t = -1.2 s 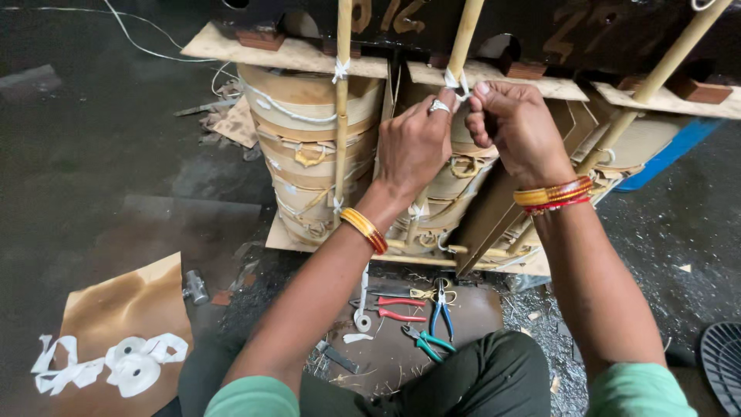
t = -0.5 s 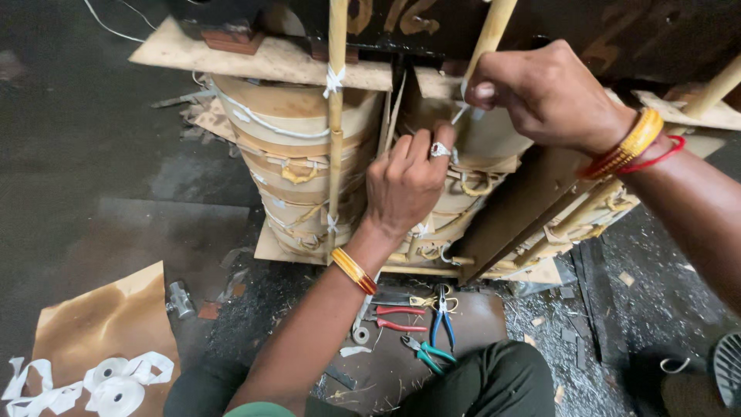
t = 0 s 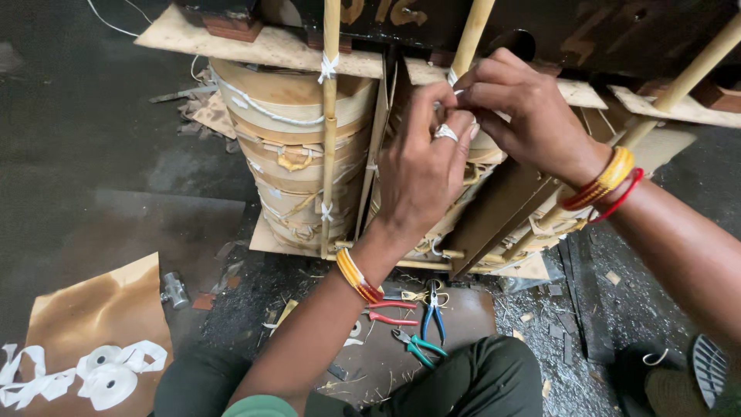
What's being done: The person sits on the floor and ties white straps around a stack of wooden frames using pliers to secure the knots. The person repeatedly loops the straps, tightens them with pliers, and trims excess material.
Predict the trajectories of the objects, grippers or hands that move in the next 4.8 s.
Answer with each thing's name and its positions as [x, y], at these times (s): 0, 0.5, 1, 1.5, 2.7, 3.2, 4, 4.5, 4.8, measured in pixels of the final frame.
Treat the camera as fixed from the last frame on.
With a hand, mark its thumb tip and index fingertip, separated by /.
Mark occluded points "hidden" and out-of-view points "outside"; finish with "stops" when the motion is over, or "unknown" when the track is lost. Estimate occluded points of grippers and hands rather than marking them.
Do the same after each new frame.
white cloth strap: [461, 96] [466, 121] [454, 130] [458, 170] [475, 167] [444, 213] [402, 278] [377, 275] [390, 257]
green-handled cutting pliers: [417, 346] [417, 346] [417, 346] [417, 346] [417, 346] [410, 342] [491, 150] [487, 119] [492, 122]
left hand: [471, 126]/[464, 113] [449, 107]/[452, 103] [439, 108]/[455, 65] [450, 110]/[450, 102] [468, 120]/[470, 133] unknown
right hand: [476, 119]/[461, 98] [474, 93]/[469, 87] [474, 107]/[461, 99] [481, 113]/[489, 99] unknown

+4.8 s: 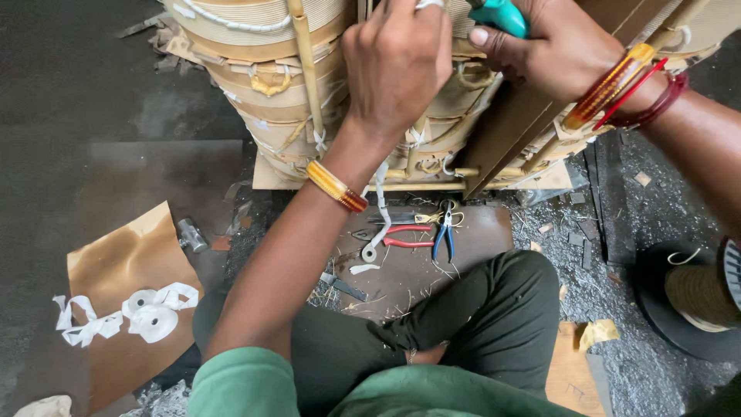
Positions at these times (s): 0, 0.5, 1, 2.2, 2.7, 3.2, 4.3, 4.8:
white cloth strap: [382, 203] [428, 227] [600, 123] [576, 65] [576, 69] [565, 72] [562, 62] [568, 88]
green-handled cutting pliers: [498, 15] [448, 250] [458, 265] stops
left hand: [436, 15]/[431, 7] [439, 185]/[447, 180] [499, 162]/[496, 136] [556, 76]/[565, 60] [559, 79]/[566, 66] [545, 89]/[545, 74] [543, 72]/[537, 65] [560, 110]/[556, 101]
right hand: [475, 44]/[487, 49] [446, 246]/[441, 211] [596, 149]/[602, 127] [580, 70]/[588, 60] [574, 80]/[582, 67] [564, 87]/[583, 72] [555, 98]/[572, 75] [569, 135]/[571, 101]

